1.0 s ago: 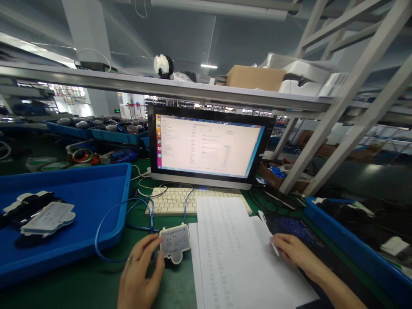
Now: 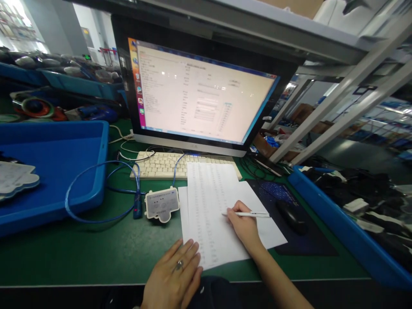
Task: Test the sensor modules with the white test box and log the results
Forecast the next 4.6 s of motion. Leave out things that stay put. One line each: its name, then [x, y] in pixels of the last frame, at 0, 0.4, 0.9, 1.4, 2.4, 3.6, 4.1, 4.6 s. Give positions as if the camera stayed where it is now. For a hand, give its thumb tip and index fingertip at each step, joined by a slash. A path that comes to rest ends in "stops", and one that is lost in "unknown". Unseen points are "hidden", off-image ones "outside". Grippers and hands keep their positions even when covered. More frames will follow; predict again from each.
white pen: [247, 215] [246, 215] [246, 215] [247, 215] [263, 212] [258, 210] [251, 211] [249, 210]
right hand: [227, 209]/[233, 218] [227, 210]/[232, 219] [227, 210]/[234, 219] [228, 210]/[235, 219] [241, 200]/[241, 199] [237, 204]/[238, 210] [235, 209]/[236, 214] [233, 210]/[235, 216]

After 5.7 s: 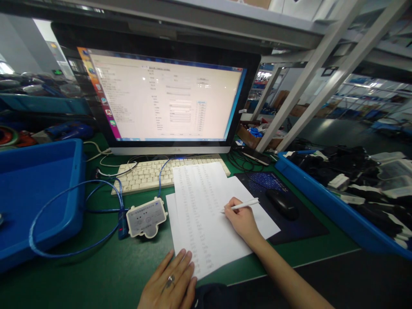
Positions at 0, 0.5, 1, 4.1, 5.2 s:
white pen: [241, 206] [242, 206] [251, 196] [242, 196] [242, 196]
white sensor module: [146, 217] [146, 217] [146, 217] [295, 163] hidden
left hand: [192, 276]/[196, 267] [192, 275]/[196, 266] [188, 277]/[194, 263] [120, 258]/[115, 238] [146, 240]/[148, 225]
right hand: [226, 208]/[229, 214] [227, 207]/[230, 214] [241, 193]/[239, 202] [289, 167]/[288, 152] [234, 185]/[233, 177]

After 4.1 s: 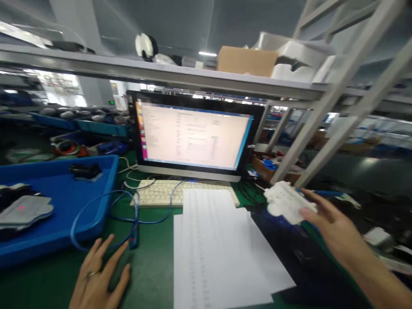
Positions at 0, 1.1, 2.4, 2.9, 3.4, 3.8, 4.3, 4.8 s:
left hand: [124, 267]/[125, 245] [149, 255]/[154, 240] stops
right hand: [296, 207]/[297, 191] [240, 217]/[240, 207] [257, 218]/[274, 236] [259, 219]/[277, 236] [259, 219]/[276, 236] [258, 220]/[275, 237] stops

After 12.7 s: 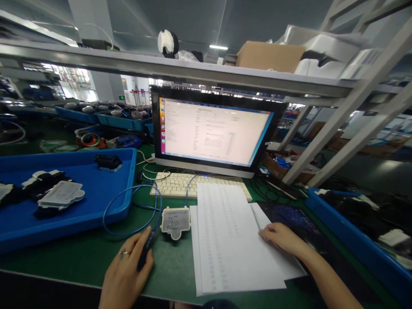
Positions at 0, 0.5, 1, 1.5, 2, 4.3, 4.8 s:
white pen: [257, 223] [260, 230] [253, 235] [252, 236] [252, 236] hidden hidden
left hand: [149, 253]/[149, 229] [200, 284]/[211, 273] stops
right hand: [258, 232]/[268, 240] [241, 234]/[238, 234] [239, 233]/[247, 244] stops

